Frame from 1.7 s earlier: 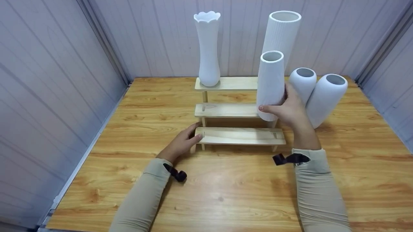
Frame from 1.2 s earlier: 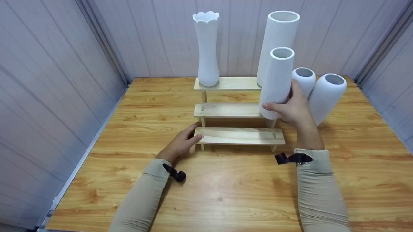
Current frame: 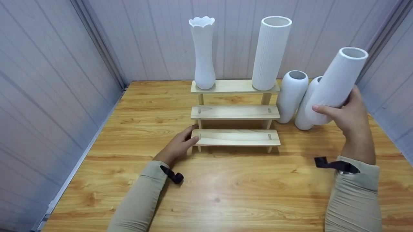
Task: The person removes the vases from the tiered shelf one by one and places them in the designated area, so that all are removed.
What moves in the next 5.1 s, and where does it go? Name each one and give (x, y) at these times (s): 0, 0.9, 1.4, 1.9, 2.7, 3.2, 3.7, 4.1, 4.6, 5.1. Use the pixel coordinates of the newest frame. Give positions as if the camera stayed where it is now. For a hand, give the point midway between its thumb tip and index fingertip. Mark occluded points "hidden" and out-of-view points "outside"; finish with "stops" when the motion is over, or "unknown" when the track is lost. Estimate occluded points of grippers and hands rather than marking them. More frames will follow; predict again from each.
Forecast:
white tapered textured vase: (336, 86) (349, 100) (347, 106) (343, 110) stops
right hand: (323, 91) (336, 101) (334, 109) (331, 111) (348, 98) (368, 86) (370, 84) (350, 84) (316, 86) (296, 92)

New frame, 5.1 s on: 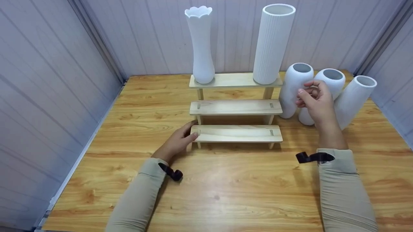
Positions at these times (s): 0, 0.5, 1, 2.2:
right hand: (299, 86) (289, 89) (279, 85) (265, 54)

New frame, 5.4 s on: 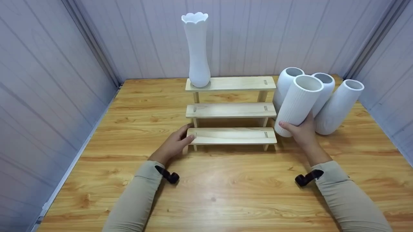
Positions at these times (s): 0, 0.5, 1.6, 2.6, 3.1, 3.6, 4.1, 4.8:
white ribbed cylindrical vase: (297, 106) (293, 110) (290, 112) stops
right hand: (287, 111) (284, 114) (283, 117) (284, 116) (285, 111) (295, 93) (300, 79) (278, 81)

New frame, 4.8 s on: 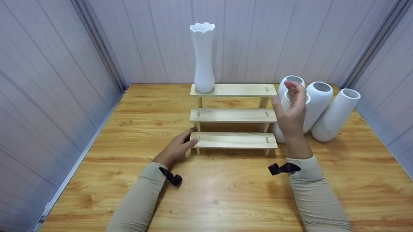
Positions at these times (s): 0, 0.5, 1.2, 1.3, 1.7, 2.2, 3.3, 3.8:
right hand: (279, 88) (258, 96) (248, 98) (246, 99) (238, 104) (237, 102) (221, 82) (210, 71)

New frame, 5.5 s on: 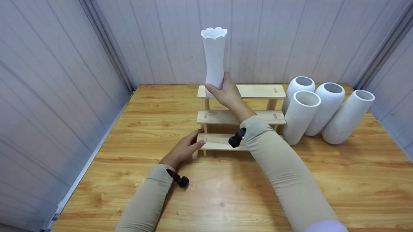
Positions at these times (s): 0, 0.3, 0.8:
white vase with scalloped rim: (215, 63) (218, 65) (234, 73)
right hand: (211, 78) (214, 79) (226, 85)

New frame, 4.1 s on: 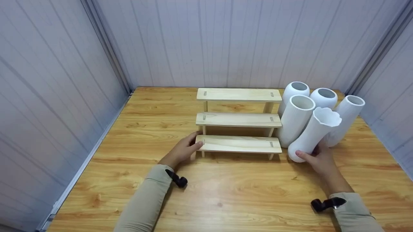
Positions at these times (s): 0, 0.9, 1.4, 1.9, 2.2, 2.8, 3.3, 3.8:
right hand: (300, 141) (300, 142) (300, 142) (302, 140) (305, 137) (310, 136) stops

